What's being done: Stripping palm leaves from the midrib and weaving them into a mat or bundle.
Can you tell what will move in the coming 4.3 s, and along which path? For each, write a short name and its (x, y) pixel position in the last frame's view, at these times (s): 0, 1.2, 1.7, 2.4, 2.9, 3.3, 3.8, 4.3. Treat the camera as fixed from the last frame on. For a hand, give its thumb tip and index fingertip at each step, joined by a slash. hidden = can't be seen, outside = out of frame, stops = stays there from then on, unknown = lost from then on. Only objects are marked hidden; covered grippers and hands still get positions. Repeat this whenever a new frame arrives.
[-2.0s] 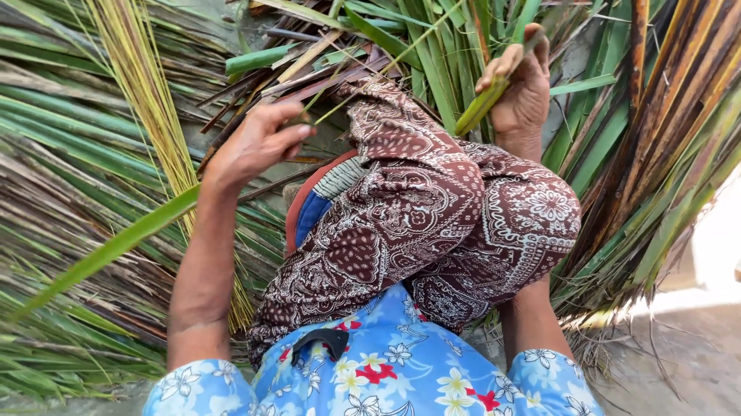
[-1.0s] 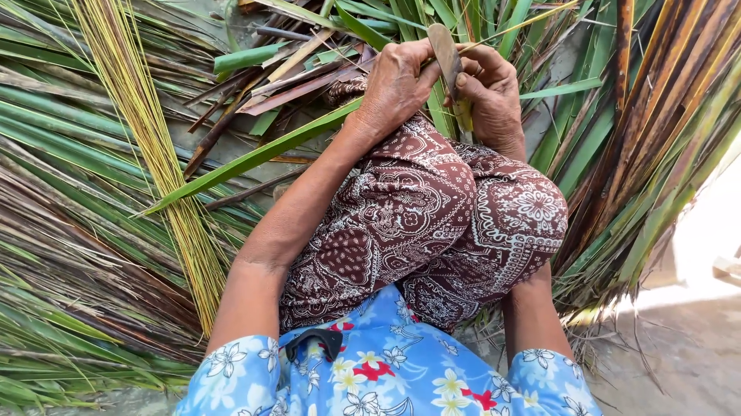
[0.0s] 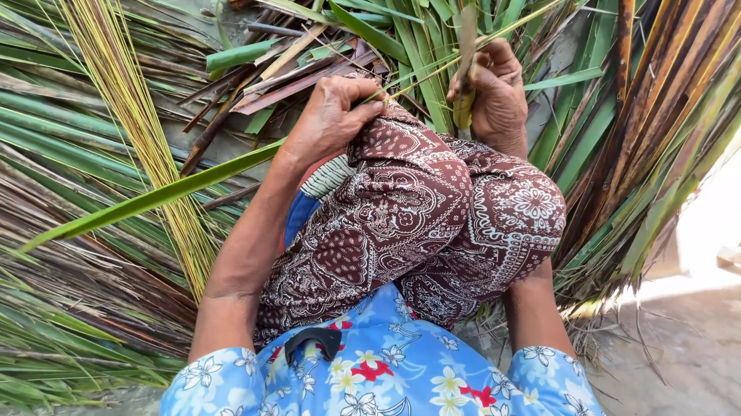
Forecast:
knife with yellow-green handle: (465, 79) (511, 67) (502, 65) (509, 68) (504, 67) (499, 66) (468, 67) (447, 63)
palm leaflet with thin yellow midrib: (269, 153) (361, 29) (318, 3) (501, 35) (509, 24) (509, 20) outside (475, 8)
left hand: (380, 104)/(379, 118) outside (307, 0)/(318, 2) (439, 97)/(456, 48) (313, 18)/(308, 9) (412, 51)/(414, 59) (395, 19)/(398, 26) (421, 43)/(424, 44)
right hand: (469, 69)/(480, 51) (526, 45)/(520, 21) (526, 43)/(503, 22) (538, 53)/(523, 6) (531, 41)/(533, 5) (522, 36)/(523, 9) (455, 78)/(464, 48) (445, 79)/(452, 28)

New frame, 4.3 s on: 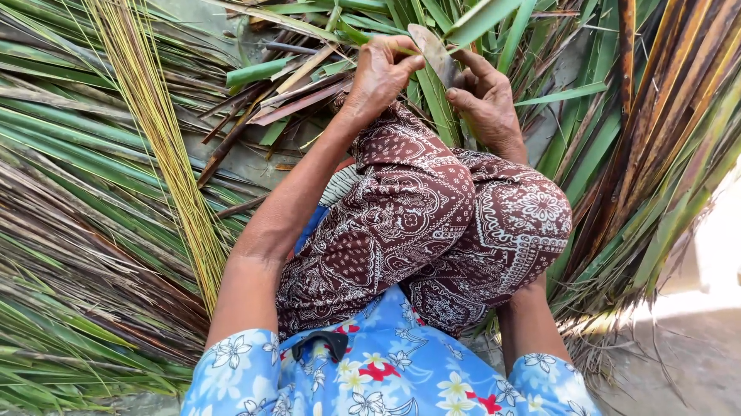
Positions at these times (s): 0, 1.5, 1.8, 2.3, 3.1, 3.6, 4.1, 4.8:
knife with yellow-green handle: (449, 76) (490, 98) (502, 93) (535, 56) (601, 39) (441, 82) (454, 79) (465, 75)
palm leaflet with thin yellow midrib: (475, 25) (481, 69) (443, 87) (393, 85) (280, 57) (464, 41) (475, 44) (449, 72)
left hand: (424, 58)/(428, 59) (333, 129)/(334, 141) (257, 162)/(261, 169) (173, 200)/(180, 192) (241, 120)/(243, 121) (427, 76)/(431, 69) (426, 79)/(427, 87) (368, 125)/(368, 135)
right hand: (447, 91)/(453, 44) (493, 69)/(505, 42) (514, 60)/(530, 38) (544, 16)/outside outside (439, 86)/(438, 57) (453, 76)/(453, 50) (467, 76)/(470, 52)

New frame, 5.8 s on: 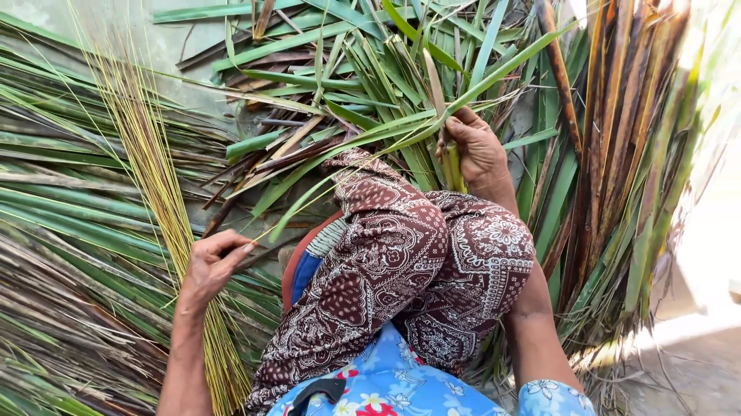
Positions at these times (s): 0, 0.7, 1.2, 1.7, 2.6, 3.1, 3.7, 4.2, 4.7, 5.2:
knife with yellow-green handle: (443, 121) (458, 126) (465, 127) (481, 118) (415, 149) (432, 128) (427, 139) (444, 128) (418, 143) (417, 140)
palm leaflet with thin yellow midrib: (370, 158) (335, 183) (304, 198) (245, 201) (434, 109) (418, 123) (434, 115) (419, 126) (436, 118) (433, 116)
left hand: (252, 246)/(257, 249) (169, 298)/(172, 293) (107, 328)/(107, 318) (60, 322)/(62, 318) (376, 144)/(376, 146) (390, 145)/(389, 154) (393, 147)/(393, 154) (358, 169)/(356, 182) (410, 137)/(408, 143) (411, 131)/(413, 133)
right hand: (448, 123)/(447, 106) (463, 117)/(464, 106) (466, 116)/(469, 104) (490, 110)/(494, 94) (417, 147)/(409, 125) (432, 127)/(434, 113) (432, 132)/(432, 118) (442, 122)/(445, 108) (425, 138)/(420, 125) (420, 138)/(417, 123)

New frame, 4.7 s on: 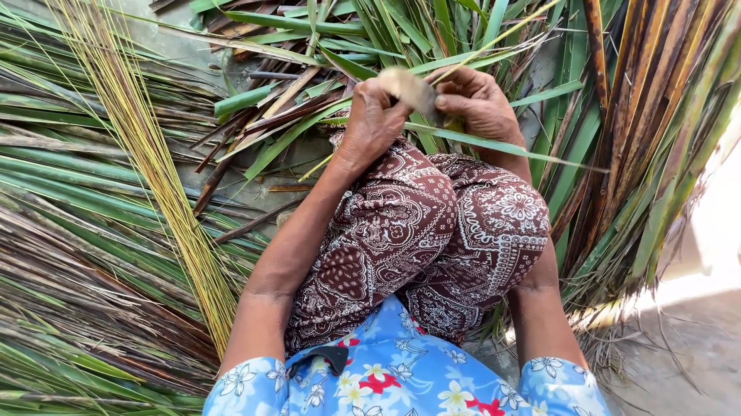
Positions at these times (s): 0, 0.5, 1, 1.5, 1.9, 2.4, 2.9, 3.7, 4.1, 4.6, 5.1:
knife with yellow-green handle: (428, 101) (428, 98) (446, 90) (459, 88) (474, 87) (436, 97) (450, 88) (456, 90) (468, 87) (483, 83) (491, 79)
palm leaflet with thin yellow midrib: (452, 69) (447, 67) (433, 85) (417, 98) (395, 116) (453, 68) (432, 87) (415, 108) (402, 119) (383, 126) (375, 129)
left hand: (420, 93)/(417, 100) (420, 85)/(423, 88) (416, 102)/(414, 113) (336, 165)/(332, 174) (267, 213)/(265, 217) (419, 95)/(418, 105) (407, 106)/(402, 120) (339, 175)/(335, 188) (308, 197)/(305, 208) (251, 229)/(256, 236) (222, 240)/(226, 237)
right hand: (437, 95)/(432, 78) (431, 94)/(429, 76) (452, 84)/(455, 73) (459, 77)/(461, 65) (478, 64)/(475, 52) (441, 92)/(438, 73) (453, 85)/(450, 72) (463, 80)/(465, 66) (473, 72)/(468, 61) (491, 63)/(482, 49) (499, 60)/(494, 43)

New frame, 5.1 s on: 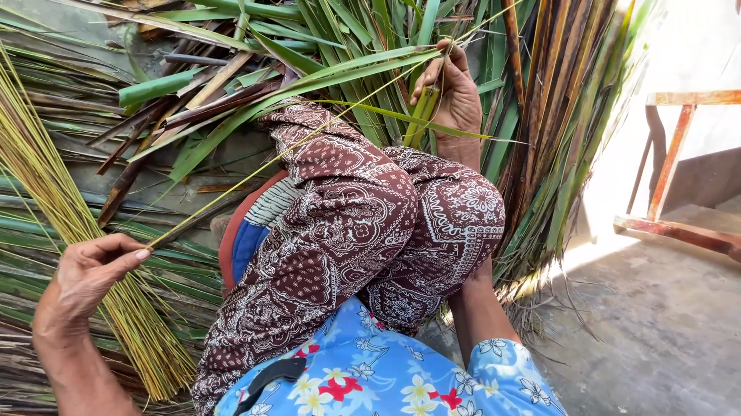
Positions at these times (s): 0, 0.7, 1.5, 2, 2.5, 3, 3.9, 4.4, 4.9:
knife with yellow-green handle: (437, 79) (428, 84) (438, 79) (433, 83) (425, 87) (390, 85) (410, 85) (419, 87) (424, 84)
palm leaflet with thin yellow midrib: (324, 126) (320, 131) (279, 153) (254, 146) (309, 108) (364, 85) (372, 92) (347, 106) (330, 118)
left hand: (146, 258)/(151, 253) (251, 184)/(248, 187) (73, 296)/(78, 293) (67, 284)/(67, 268) (299, 120)/(304, 119) (386, 80)/(398, 79) (372, 92)/(373, 101) (342, 111)/(344, 121) (306, 131)/(309, 139)
right hand: (444, 60)/(439, 43) (433, 67)/(424, 50) (446, 62)/(441, 43) (444, 62)/(439, 44) (428, 65)/(419, 43) (390, 93)/(391, 66) (414, 74)/(409, 61) (423, 73)/(418, 57) (430, 66)/(426, 52)

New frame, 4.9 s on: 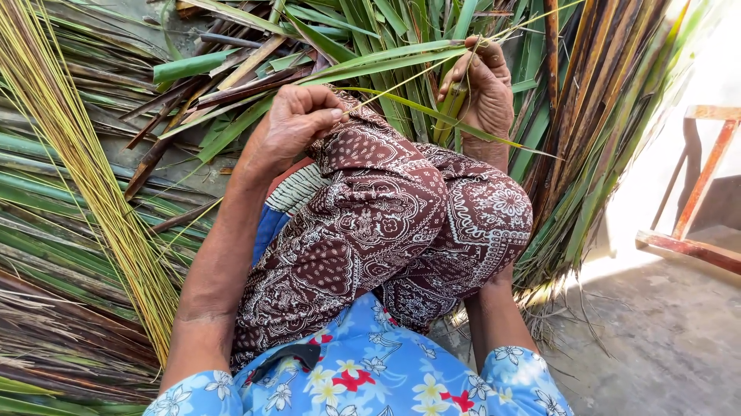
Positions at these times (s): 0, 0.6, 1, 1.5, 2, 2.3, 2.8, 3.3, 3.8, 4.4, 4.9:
knife with yellow-green handle: (463, 76) (461, 78) (461, 78) (468, 74) (474, 72) (473, 71) (487, 64) (427, 99) (432, 90) (455, 69) (470, 60)
palm leaflet with thin yellow midrib: (365, 104) (356, 114) (344, 123) (324, 134) (306, 141) (297, 147) (308, 101) (350, 114) (367, 98) (354, 106) (320, 135)
left hand: (341, 116)/(343, 123) (315, 137)/(319, 145) (289, 155)/(296, 158) (250, 176)/(255, 180) (209, 200)/(215, 199) (236, 182)/(243, 188) (294, 117)/(299, 119) (333, 126)/(337, 133) (361, 102)/(365, 105) (347, 109)/(349, 114) (305, 147)/(303, 154)
right hand: (472, 58)/(468, 43) (468, 61)/(472, 45) (475, 57)/(472, 44) (474, 58)/(475, 44) (483, 53)/(483, 36) (483, 51)/(480, 22) (503, 51)/(512, 8) (421, 115)/(414, 63) (420, 110)/(423, 62) (442, 82)/(450, 40) (460, 62)/(479, 22)

